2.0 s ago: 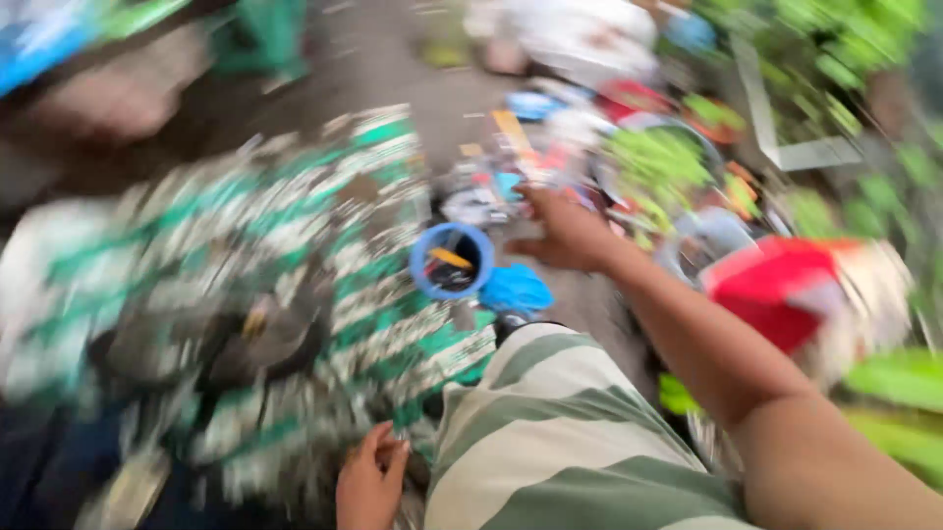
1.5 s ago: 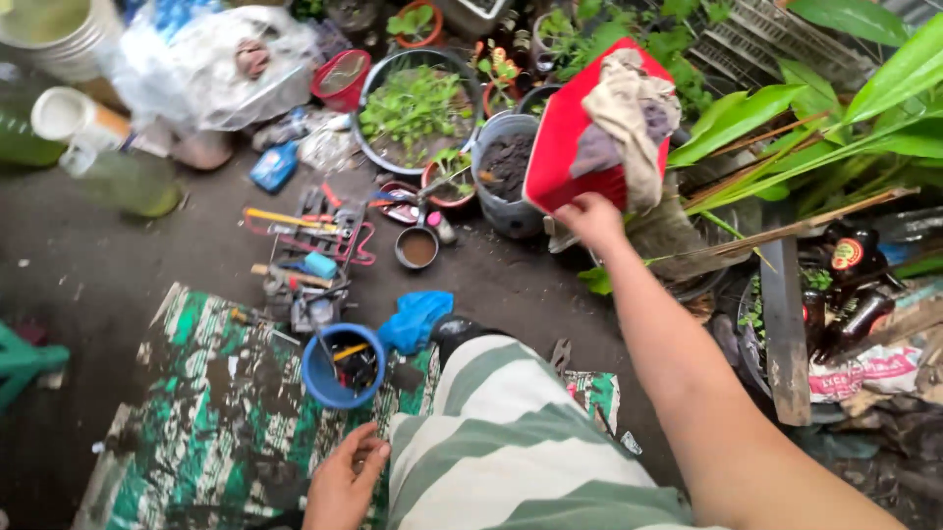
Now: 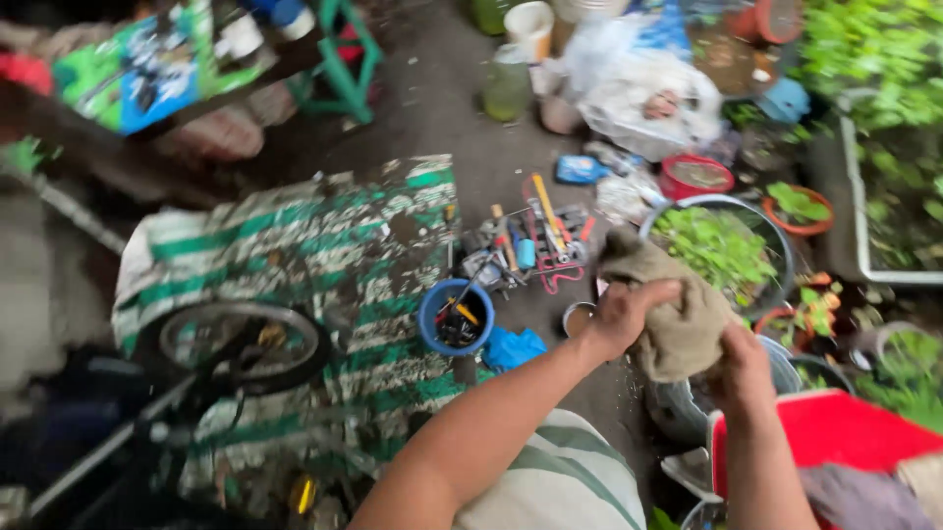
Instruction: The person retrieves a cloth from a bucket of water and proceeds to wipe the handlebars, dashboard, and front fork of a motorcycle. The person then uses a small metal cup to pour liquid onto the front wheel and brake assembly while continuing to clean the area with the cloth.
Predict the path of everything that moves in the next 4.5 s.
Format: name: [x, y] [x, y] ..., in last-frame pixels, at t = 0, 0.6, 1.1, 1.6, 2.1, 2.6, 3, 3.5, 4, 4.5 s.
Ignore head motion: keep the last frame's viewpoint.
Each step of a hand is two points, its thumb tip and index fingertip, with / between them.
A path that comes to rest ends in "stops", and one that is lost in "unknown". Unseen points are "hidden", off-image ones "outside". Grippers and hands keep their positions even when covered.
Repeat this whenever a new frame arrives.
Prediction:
small beige cleaning rag: [670, 309] [430, 269] [297, 291] [295, 231] [436, 109] [561, 37] outside [593, 27] outside [600, 30]
left hand: [677, 285]/[683, 289] [393, 263]/[348, 246] [248, 268]/[260, 275] [268, 202]/[273, 216] [337, 23]/[350, 39] outside [436, 21]/[446, 37] [468, 32]/[465, 46] outside outside
right hand: [721, 315]/[697, 319] [428, 260]/[422, 266] [390, 297]/[402, 291] [376, 212]/[374, 200] [426, 71]/[430, 80] outside outside outside/[603, 5] outside outside/[589, 1]

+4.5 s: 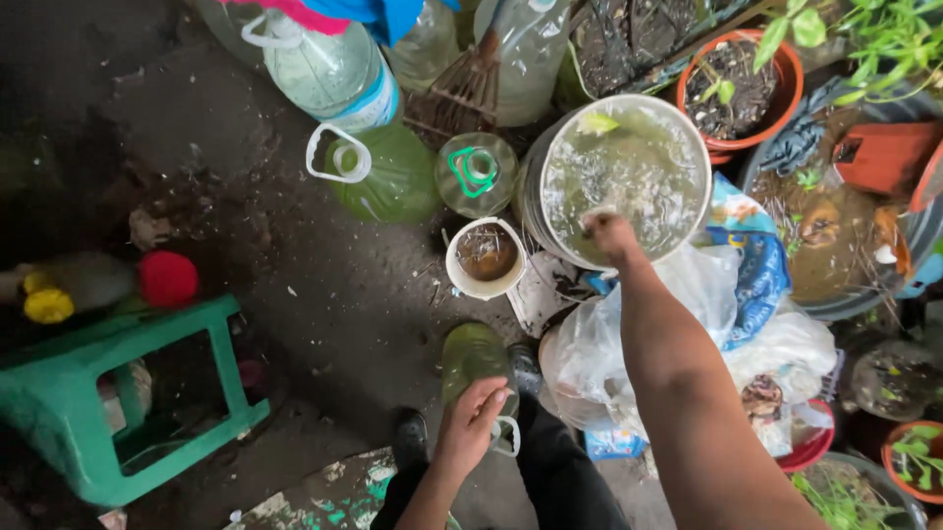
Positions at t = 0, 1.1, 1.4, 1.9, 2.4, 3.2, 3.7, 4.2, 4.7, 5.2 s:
small beige cleaning rag: [601, 218] [728, 287] [685, 328] outside outside outside outside outside outside outside
left hand: [502, 388]/[508, 377] [840, 349]/[761, 283] [804, 284]/[735, 236] outside/[828, 505] outside/[848, 511] outside outside outside outside outside
right hand: [589, 214]/[588, 224] [759, 265]/[717, 234] [790, 284]/[719, 246] [617, 524]/[629, 504] outside/[678, 517] outside outside outside outside outside

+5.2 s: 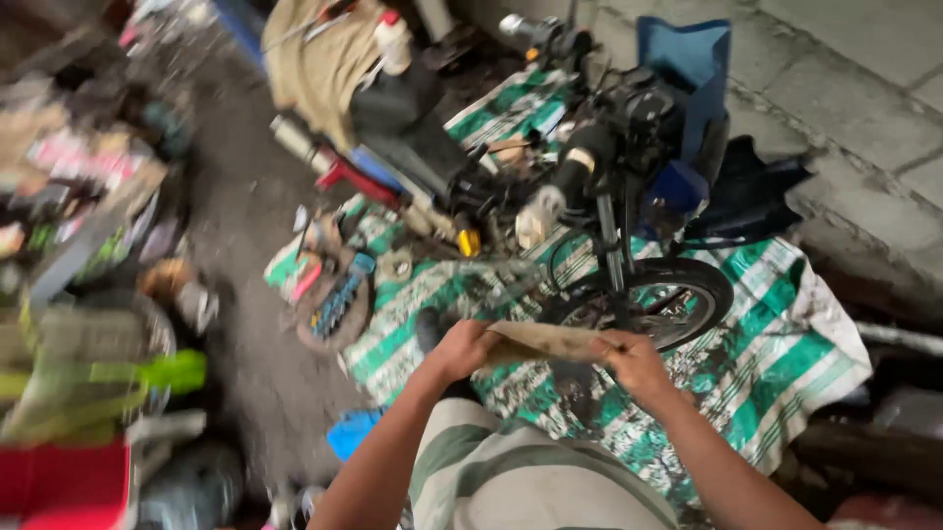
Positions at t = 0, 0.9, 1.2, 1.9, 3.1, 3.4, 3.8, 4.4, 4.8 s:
small beige cleaning rag: [545, 343] [466, 161] [570, 148] [565, 85] [587, 73] [583, 51] [485, 90] [544, 138] [547, 164]
left hand: [498, 336]/[498, 341] [475, 178]/[497, 185] [576, 147]/[581, 163] [594, 106]/[595, 109] [600, 100]/[591, 77] [598, 84]/[584, 56] [489, 108]/[491, 95] [481, 163]/[487, 166] [456, 190]/[458, 201]
right hand: [591, 336]/[595, 331] [490, 293]/[494, 286] [561, 304]/[561, 287] [507, 270]/[544, 273] [492, 265]/[540, 266] [497, 255]/[543, 256] [430, 172]/[497, 167] [540, 128]/[609, 116] [580, 147]/[601, 146]

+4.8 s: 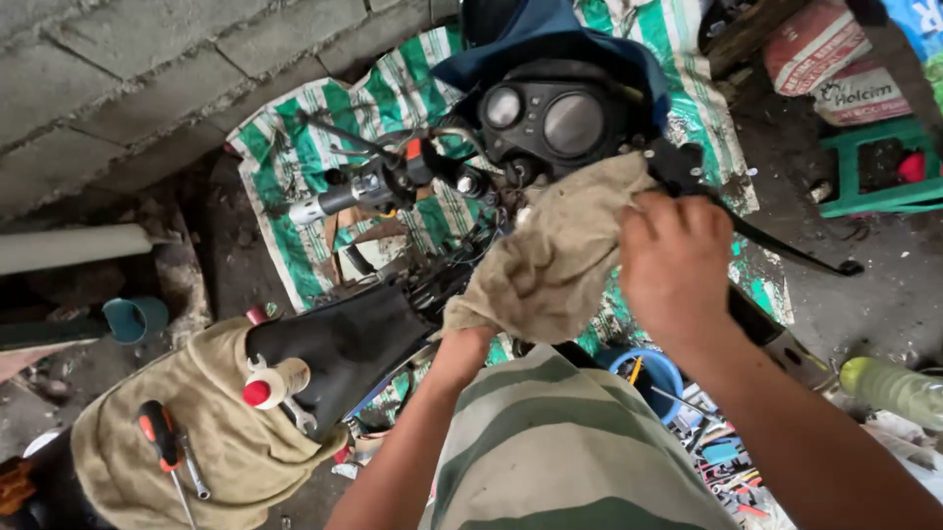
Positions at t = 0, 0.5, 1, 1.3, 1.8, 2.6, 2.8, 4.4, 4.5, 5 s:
small beige cleaning rag: [557, 253] [584, 252] [638, 235] [636, 237] [638, 244] [638, 239] [569, 258] [591, 186] [584, 187] [527, 355]
left hand: [520, 354]/[513, 346] [524, 342]/[505, 354] [656, 256]/[656, 203] [654, 273]/[653, 216] [648, 271]/[653, 218] [660, 260]/[664, 216] [554, 279]/[564, 267] [649, 199]/[661, 168] [620, 217]/[640, 190] [527, 365]/[514, 346]
right hand: [621, 235]/[625, 209] [642, 255]/[684, 230] [695, 290]/[741, 209] [701, 355]/[725, 281] [702, 351]/[715, 287] [717, 331]/[726, 273] [714, 330]/[722, 266] unknown

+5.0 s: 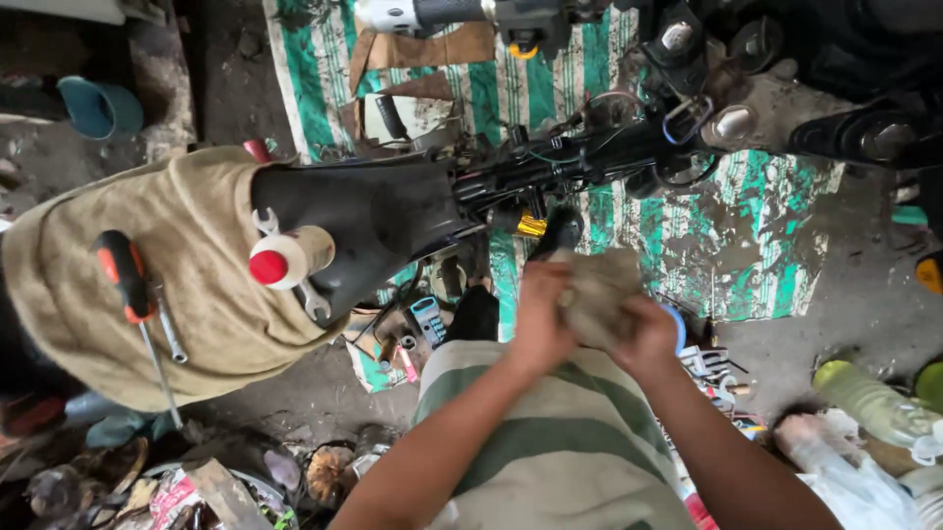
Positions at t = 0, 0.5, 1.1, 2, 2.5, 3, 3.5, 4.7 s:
small beige cleaning rag: [598, 297] [571, 152] [640, 262] [604, 225] [582, 191] [549, 210] [490, 194] [540, 277]
left hand: [599, 310]/[591, 284] [555, 247]/[542, 212] [590, 271]/[587, 263] [590, 229]/[578, 229] [528, 225]/[531, 211] [528, 253]/[529, 256] [455, 234]/[458, 237] [487, 263]/[475, 251]
right hand: [628, 301]/[624, 282] [576, 186]/[605, 160] [638, 278]/[676, 257] [622, 244]/[629, 220] [540, 238]/[560, 196] [522, 234]/[521, 209] [483, 217]/[476, 206] [597, 264]/[597, 253]

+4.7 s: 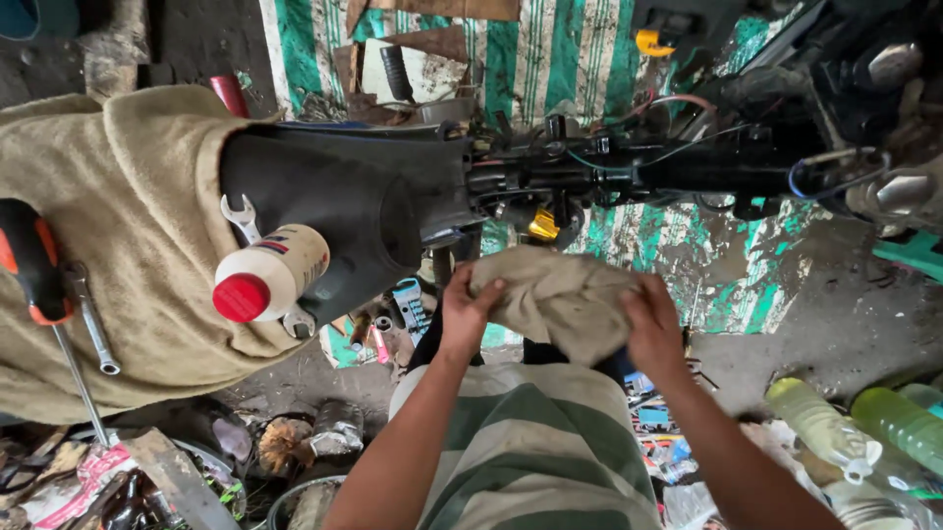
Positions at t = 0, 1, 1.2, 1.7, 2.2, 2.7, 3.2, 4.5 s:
small beige cleaning rag: [560, 299] [607, 185] [633, 166] [663, 167] [660, 165] [548, 240] [615, 199] [631, 198]
left hand: [504, 276]/[491, 259] [630, 219]/[612, 183] [665, 215]/[663, 160] [676, 213]/[689, 168] [660, 201]/[663, 160] [557, 271]/[557, 235] [609, 218]/[630, 203] [637, 218]/[642, 175]
right hand: [625, 292]/[626, 279] [723, 268]/[762, 243] [734, 269]/[749, 249] [715, 278]/[716, 266] [682, 316]/[678, 305] [664, 359]/[661, 351] [659, 370]/[658, 360] [658, 369]/[654, 353]

